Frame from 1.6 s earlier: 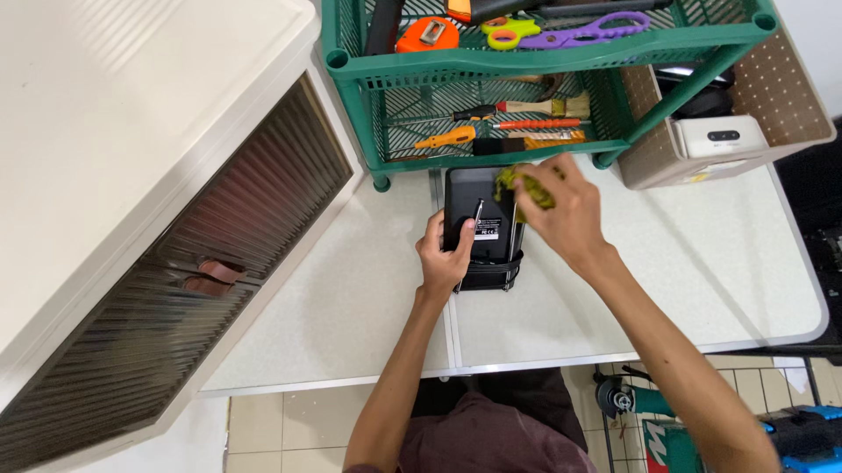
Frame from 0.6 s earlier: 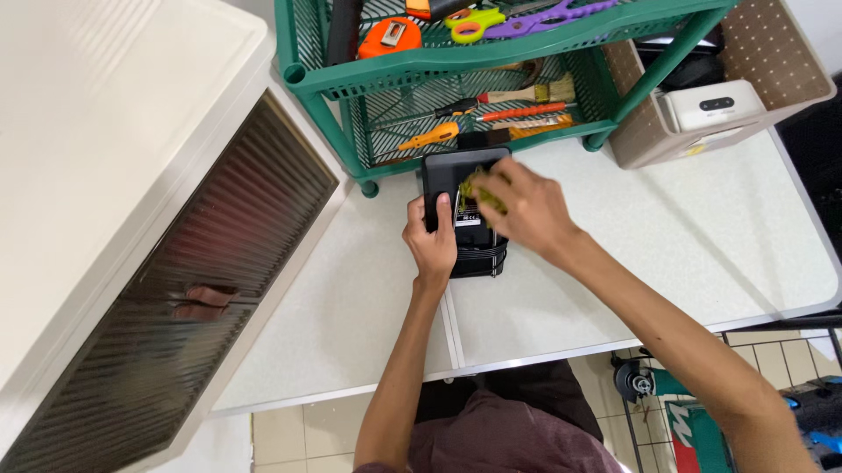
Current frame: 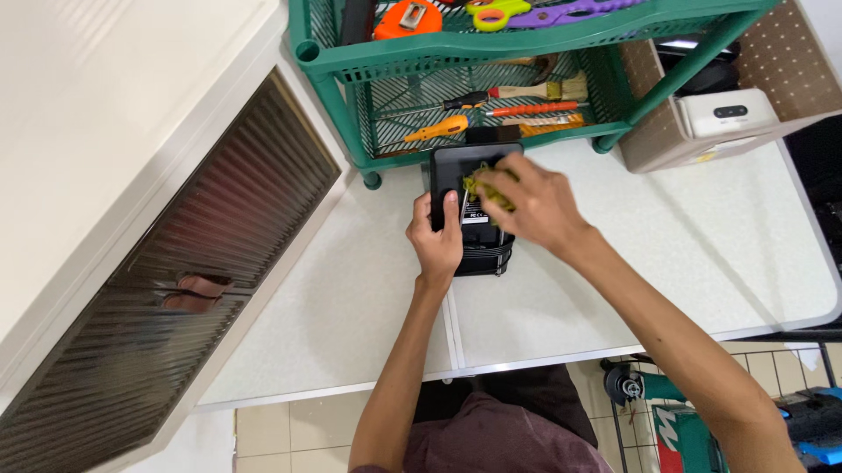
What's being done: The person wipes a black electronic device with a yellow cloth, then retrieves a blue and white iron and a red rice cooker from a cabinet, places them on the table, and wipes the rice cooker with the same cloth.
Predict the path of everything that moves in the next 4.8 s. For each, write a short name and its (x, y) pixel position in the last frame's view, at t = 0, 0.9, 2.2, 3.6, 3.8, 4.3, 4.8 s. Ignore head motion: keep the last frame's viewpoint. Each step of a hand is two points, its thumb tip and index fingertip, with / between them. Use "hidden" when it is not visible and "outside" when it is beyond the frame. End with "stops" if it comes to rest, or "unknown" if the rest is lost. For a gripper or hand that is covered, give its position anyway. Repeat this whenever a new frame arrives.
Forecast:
black electronic device with antennas: (474, 210) (473, 211) (475, 206) (469, 203) (469, 201) (445, 195) (435, 193)
yellow cloth: (488, 189) (447, 170) (521, 183) (520, 244) (523, 203) (522, 247) (518, 247)
left hand: (452, 195)/(445, 193) (453, 195)/(442, 189) (453, 190)/(445, 187) (436, 185)/(440, 187) (437, 184)/(441, 187) (408, 186)/(418, 191) (399, 190)/(410, 194)
right hand: (486, 187)/(485, 169) (450, 171)/(448, 155) (516, 171)/(522, 160) (504, 232)/(506, 225) (514, 195)/(516, 188) (515, 232)/(517, 224) (509, 240)/(511, 233)

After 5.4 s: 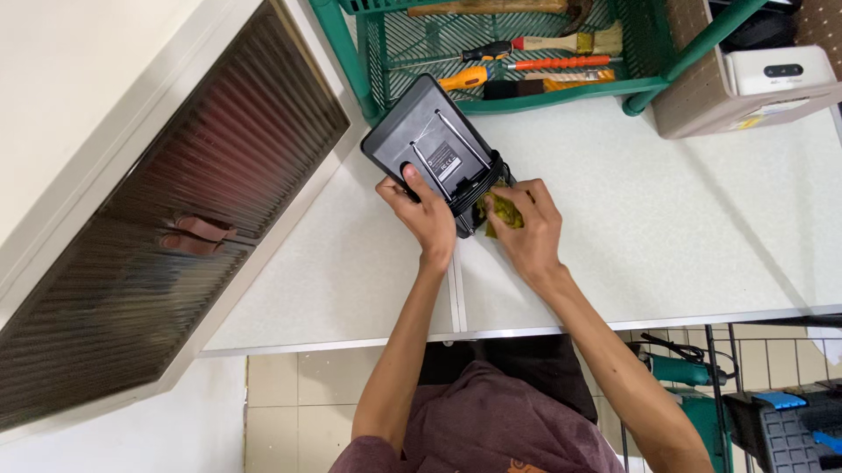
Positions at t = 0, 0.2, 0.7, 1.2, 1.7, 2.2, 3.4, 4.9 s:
black electronic device with antennas: (435, 154) (442, 151) (458, 136) (451, 143) (465, 138) (475, 138) (493, 167) (808, 68)
yellow cloth: (503, 213) (499, 218) (512, 215) (544, 194) (554, 204) (545, 225) (554, 194) (603, 227)
left hand: (409, 170)/(408, 176) (414, 165)/(413, 173) (429, 154)/(426, 163) (401, 157)/(414, 159) (418, 147)/(428, 156) (429, 143)/(436, 150) (449, 139)/(456, 159) (745, 102)/(741, 57)
right hand: (483, 211)/(489, 196) (488, 215)/(492, 197) (499, 206)/(509, 193) (524, 192)/(535, 179) (530, 202)/(538, 188) (531, 216)/(542, 204) (540, 175)/(543, 168) (837, 115)/(840, 103)

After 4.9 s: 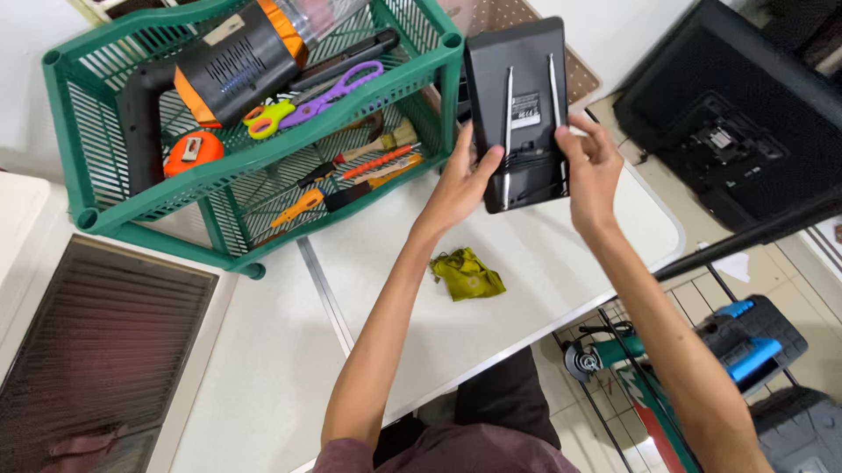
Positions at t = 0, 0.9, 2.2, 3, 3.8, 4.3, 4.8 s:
black electronic device with antennas: (521, 114) (501, 75) stops
ribbed translucent cabinet door: (105, 344) (105, 344) (105, 344) (105, 344) (78, 365) (68, 380) (51, 396)
left hand: (500, 148)/(485, 113) (503, 98)/(491, 108) (504, 129)/(505, 94) (263, 293)/(247, 274) (86, 465)/(92, 458) outside outside
right hand: (565, 132)/(567, 118) (529, 71)/(533, 69) (538, 80)/(526, 73) (333, 253)/(319, 256) (101, 429)/(105, 424) (121, 421)/(129, 415) outside

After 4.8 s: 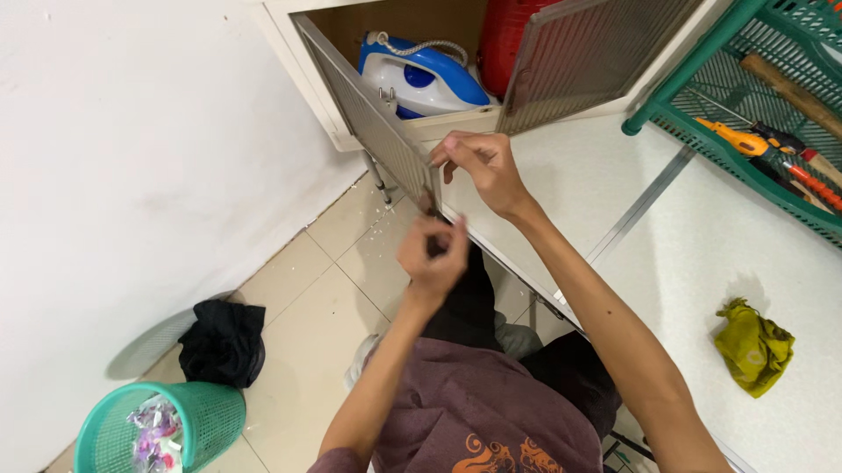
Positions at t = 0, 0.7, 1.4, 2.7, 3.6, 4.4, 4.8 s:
ribbed translucent cabinet door: (368, 118) (325, 187) stops
ribbed translucent cabinet door: (592, 59) (598, 68) (637, 101) (750, 139) stops
blue and white iron: (421, 81) (421, 81) (421, 81) (407, 73) (751, 203) outside outside
left hand: (463, 215)/(448, 226) (428, 181)/(414, 159) (426, 143)/(417, 121) (393, 101)/(368, 85) (753, 241)/(729, 195) outside outside
right hand: (450, 144)/(438, 167) (491, 146)/(502, 109) (484, 121)/(497, 98) (423, 92)/(428, 51) (725, 229)/(788, 217) outside outside

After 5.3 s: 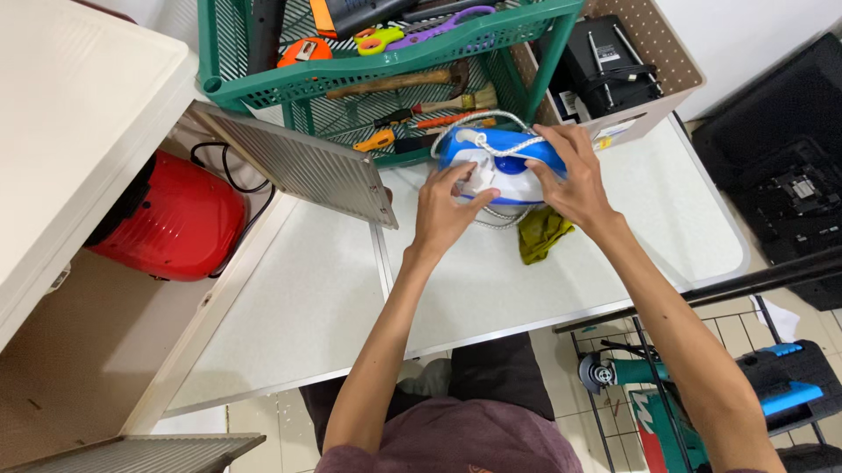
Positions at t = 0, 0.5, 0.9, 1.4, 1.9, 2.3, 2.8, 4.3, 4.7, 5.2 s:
blue and white iron: (500, 166) (487, 173) (484, 172) (491, 163) stops
red rice cooker with black lid: (168, 217) (168, 217) (168, 217) (168, 217) (168, 217) (168, 217) (192, 220) (194, 227) (206, 219) (251, 208)
left hand: (498, 195)/(474, 164) (490, 193)/(464, 168) (479, 196)/(469, 174) (445, 203)/(443, 195) (255, 258)/(250, 251) (175, 274)/(138, 277) (164, 245)/(139, 253) (161, 277)/(123, 261) (176, 277)/(116, 255) (206, 280)/(132, 240)
right hand: (528, 164)/(537, 126) (504, 168)/(504, 134) (514, 169)/(519, 131) (475, 175)/(470, 167) (301, 244)/(290, 241) (208, 218)/(204, 193) (190, 233)/(204, 156) (222, 252)/(233, 177) (238, 255)/(244, 179) (293, 256)/(302, 183)

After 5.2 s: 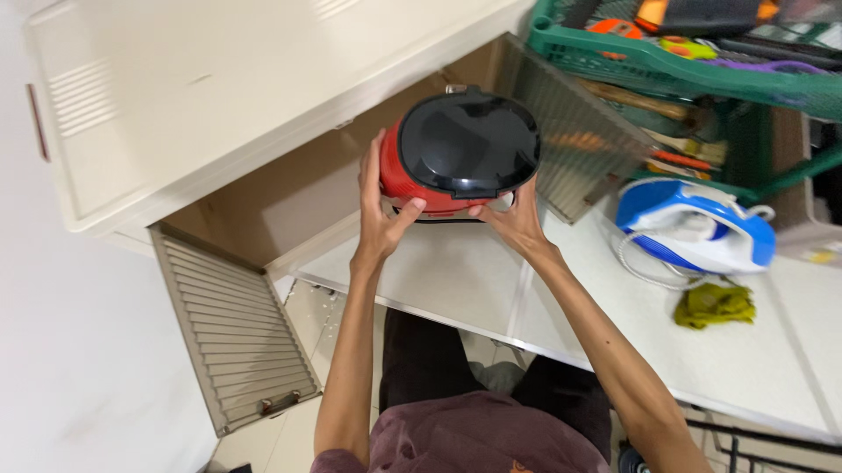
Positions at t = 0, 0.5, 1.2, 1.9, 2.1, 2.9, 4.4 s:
ribbed translucent cabinet door: (237, 332) (237, 332) (237, 332) (237, 332) (237, 332) (237, 332) (261, 217)
ribbed translucent cabinet door: (574, 131) (574, 131) (574, 131) (574, 131) (574, 131) (574, 131) (428, 121)
red rice cooker with black lid: (460, 154) (598, 157) (661, 249) (611, 268) (633, 271) (679, 295) (629, 277)
left hand: (427, 200)/(379, 134) (544, 212)/(496, 121) (607, 273)/(587, 202) (563, 292)/(537, 227) (586, 288)/(564, 225) (618, 292)/(618, 226) (351, 191)/(332, 144)
right hand: (466, 213)/(510, 153) (585, 231)/(622, 184) (640, 299)/(714, 271) (605, 318)/(666, 273) (634, 320)/(693, 282) (736, 237)/(749, 222) (385, 155)/(389, 104)

